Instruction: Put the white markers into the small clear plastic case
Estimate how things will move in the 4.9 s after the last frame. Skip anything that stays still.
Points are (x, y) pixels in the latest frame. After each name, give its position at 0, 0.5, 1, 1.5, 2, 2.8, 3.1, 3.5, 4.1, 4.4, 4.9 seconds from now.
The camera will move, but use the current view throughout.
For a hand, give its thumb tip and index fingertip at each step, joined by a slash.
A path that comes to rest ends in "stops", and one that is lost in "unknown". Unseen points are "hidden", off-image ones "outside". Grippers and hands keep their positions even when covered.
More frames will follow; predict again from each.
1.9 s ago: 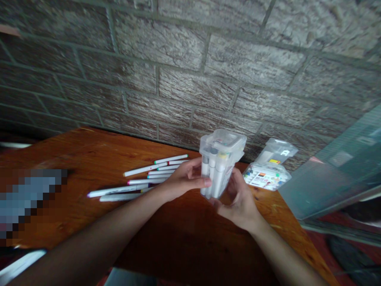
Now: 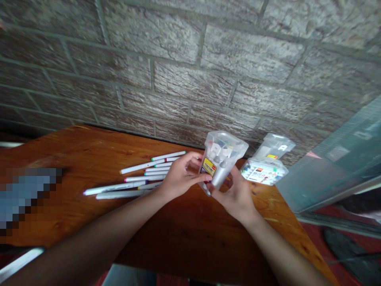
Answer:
clear plastic case filled with markers: (220, 161) (217, 165) (216, 165) (215, 165) (220, 165) (223, 174) (225, 184) (224, 179) (221, 165) stops
left hand: (215, 179)/(207, 162) (214, 182)/(213, 162) (213, 185)/(211, 161) (213, 185)/(209, 163) (214, 188)/(209, 164) (212, 188)/(210, 167) (210, 190)/(212, 170) (210, 188)/(209, 167) (212, 179)/(207, 160) stops
right hand: (207, 184)/(213, 165) (209, 187)/(214, 167) (211, 185)/(212, 167) (217, 181)/(217, 163) (248, 174)/(237, 154) (254, 173)/(244, 155) (238, 175)/(237, 170) (234, 173)/(231, 167) (233, 159)/(225, 157) (234, 161)/(228, 158) (247, 158)/(236, 161)

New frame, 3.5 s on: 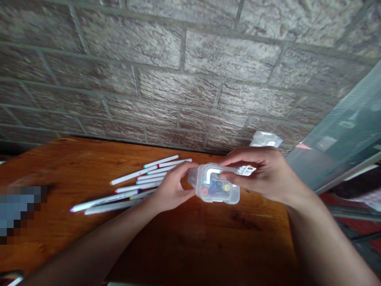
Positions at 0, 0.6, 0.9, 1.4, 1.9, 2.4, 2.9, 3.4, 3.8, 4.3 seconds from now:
clear plastic case filled with markers: (214, 182) (209, 169) (207, 168) (209, 167) (199, 166) (205, 166) (208, 168) stops
left hand: (203, 191)/(200, 170) (203, 183)/(197, 163) (201, 181)/(196, 162) (201, 182)/(195, 162) (203, 184)/(196, 161) (205, 185)/(198, 161) (203, 183)/(197, 165) stops
right hand: (221, 176)/(218, 170) (218, 163)/(209, 161) (219, 164)/(212, 163) (230, 161)/(219, 165) (241, 154)/(232, 157) (232, 169)/(227, 162) (229, 162)/(224, 163) stops

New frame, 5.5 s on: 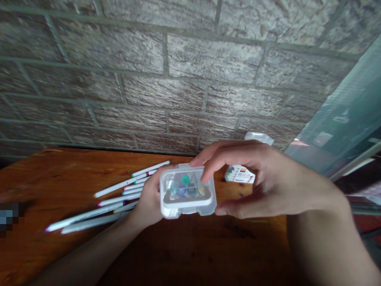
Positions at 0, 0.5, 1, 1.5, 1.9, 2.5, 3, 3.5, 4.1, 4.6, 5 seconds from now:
clear plastic case filled with markers: (187, 189) (188, 191) (192, 183) (186, 172) (187, 171) (200, 147) (219, 141) (225, 141) (229, 136) (227, 141) (227, 143)
right hand: (219, 212)/(205, 189) (207, 202)/(194, 177) (200, 166)/(197, 167) (204, 172)/(196, 160) (191, 177)/(186, 176) (212, 139)/(197, 145) (246, 109)/(229, 124) (235, 113)/(236, 115) (240, 133)/(236, 119) (238, 138)/(234, 128) (237, 140)/(232, 129)

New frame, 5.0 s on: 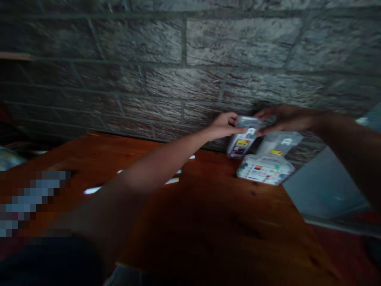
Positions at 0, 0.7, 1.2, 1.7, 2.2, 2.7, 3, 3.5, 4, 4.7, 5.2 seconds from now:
empty clear plastic case: (278, 146) (278, 146) (278, 146) (278, 146) (278, 145) (308, 124) (365, 78) (180, 174) (180, 184) (182, 183) (179, 188)
left hand: (246, 131)/(242, 124) (248, 135)/(244, 128) (250, 136)/(245, 129) (249, 136)/(245, 130) (238, 139)/(233, 131) (211, 136)/(210, 129) (218, 124)/(214, 132) (183, 171)/(198, 174) (182, 188)/(193, 179) (178, 183)/(192, 182) (177, 191)/(196, 181)
right hand: (256, 134)/(252, 122) (259, 140)/(254, 129) (259, 142)/(254, 131) (259, 141)/(255, 132) (277, 140)/(272, 122) (307, 114)/(320, 99) outside (193, 148)/(194, 137) (194, 164)/(196, 156) (200, 170)/(205, 150) (212, 158)/(206, 151)

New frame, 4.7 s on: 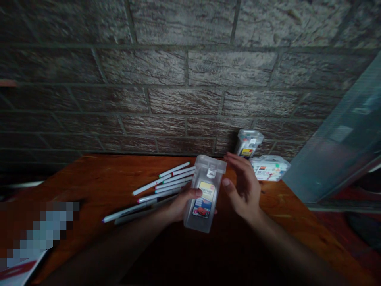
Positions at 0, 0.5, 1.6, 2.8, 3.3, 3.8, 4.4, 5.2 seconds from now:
empty clear plastic case: (204, 194) (206, 199) (219, 202) (221, 205) (222, 207) stops
left hand: (202, 194)/(210, 191) (206, 202)/(215, 189) (212, 222)/(225, 194) (223, 226)/(225, 199) unknown
right hand: (222, 179)/(225, 161) (231, 167)/(222, 161) (239, 157)/(228, 160) (236, 161)/(223, 169) (235, 161)/(222, 170) (233, 161)/(221, 171) (232, 161)/(221, 173) (228, 165)/(221, 175)

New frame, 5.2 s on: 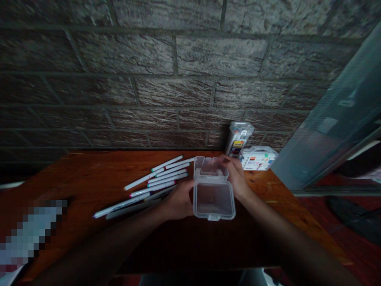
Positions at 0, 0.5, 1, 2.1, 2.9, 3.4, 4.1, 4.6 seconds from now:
empty clear plastic case: (213, 199) (215, 206) (216, 193) (205, 180) (200, 176) (206, 181) (210, 176) (210, 179)
right hand: (218, 156)/(212, 167) (217, 163)/(212, 171) (223, 158)/(217, 167) (230, 149)/(229, 168) (238, 144)/(222, 155) (223, 181)/(209, 152) (217, 186)/(211, 150) (217, 194)/(212, 165)

